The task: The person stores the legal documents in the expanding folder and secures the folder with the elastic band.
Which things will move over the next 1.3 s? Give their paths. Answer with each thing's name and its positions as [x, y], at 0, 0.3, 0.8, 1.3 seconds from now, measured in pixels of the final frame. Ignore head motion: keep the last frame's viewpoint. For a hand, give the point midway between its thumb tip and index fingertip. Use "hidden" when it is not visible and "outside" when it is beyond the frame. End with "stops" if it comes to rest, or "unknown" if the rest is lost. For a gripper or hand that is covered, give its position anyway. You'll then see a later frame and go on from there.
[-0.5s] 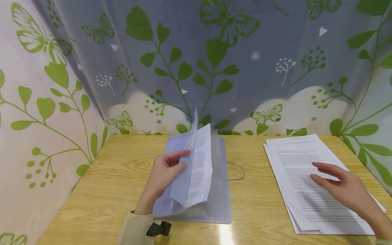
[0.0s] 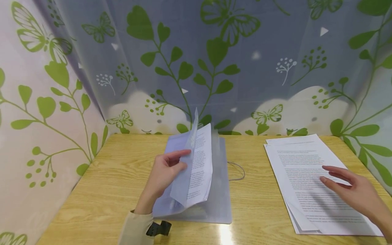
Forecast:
right hand: [314, 171] [319, 173] [328, 174] [332, 176]

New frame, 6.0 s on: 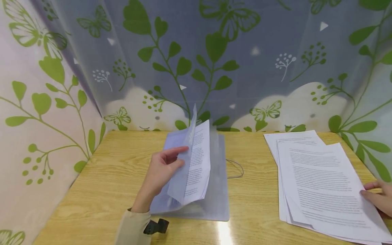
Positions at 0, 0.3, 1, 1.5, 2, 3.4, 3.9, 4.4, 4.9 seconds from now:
stapled printed document with creased corner: hidden hidden hidden [311, 174] [305, 171] [285, 165] [278, 163] [270, 162] [263, 161]

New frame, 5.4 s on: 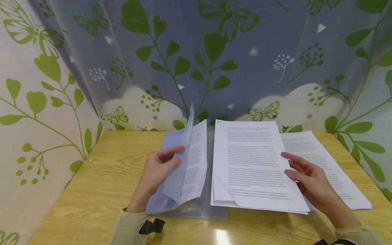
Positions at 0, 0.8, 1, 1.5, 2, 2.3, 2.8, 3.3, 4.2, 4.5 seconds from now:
stapled printed document with creased corner: [254, 163] [251, 162] [252, 166] [249, 168] [249, 170] [250, 170] [249, 165] [235, 157] [231, 160] [231, 161]
right hand: [278, 161] [276, 157] [276, 156] [272, 156] [270, 158] [269, 157] [266, 146] [253, 141] [253, 147] [255, 149]

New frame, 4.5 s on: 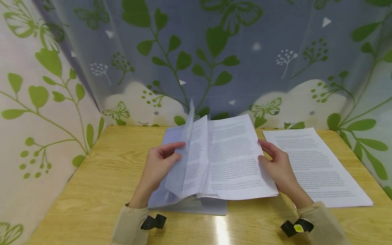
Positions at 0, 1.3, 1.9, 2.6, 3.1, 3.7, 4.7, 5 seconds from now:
stapled printed document with creased corner: [232, 158] [221, 157] [215, 157] [213, 159] [211, 159] [211, 160] [210, 163] [210, 164]
right hand: [256, 146] [238, 150] [234, 150] [228, 154] [222, 157] [218, 157] [214, 160] [213, 162]

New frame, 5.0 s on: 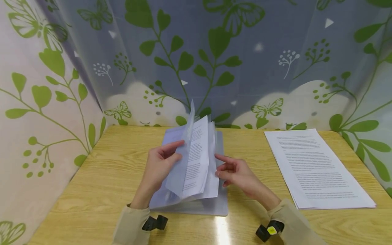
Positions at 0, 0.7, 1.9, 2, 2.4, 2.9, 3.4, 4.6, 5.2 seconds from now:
right hand: [215, 162] [216, 163] [245, 158] [248, 157] [260, 155] [272, 155] [284, 155] [311, 154] [325, 158]

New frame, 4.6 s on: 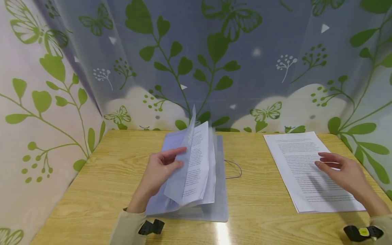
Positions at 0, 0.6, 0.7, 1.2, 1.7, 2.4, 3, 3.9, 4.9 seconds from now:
stapled printed document: [311, 167] [311, 167] [311, 167] [310, 169] [310, 170] [308, 171] [307, 169] [305, 166] [292, 164]
right hand: [311, 157] [324, 160] [327, 161] [332, 167] [332, 170] [335, 169] [330, 165] [331, 168] [319, 165]

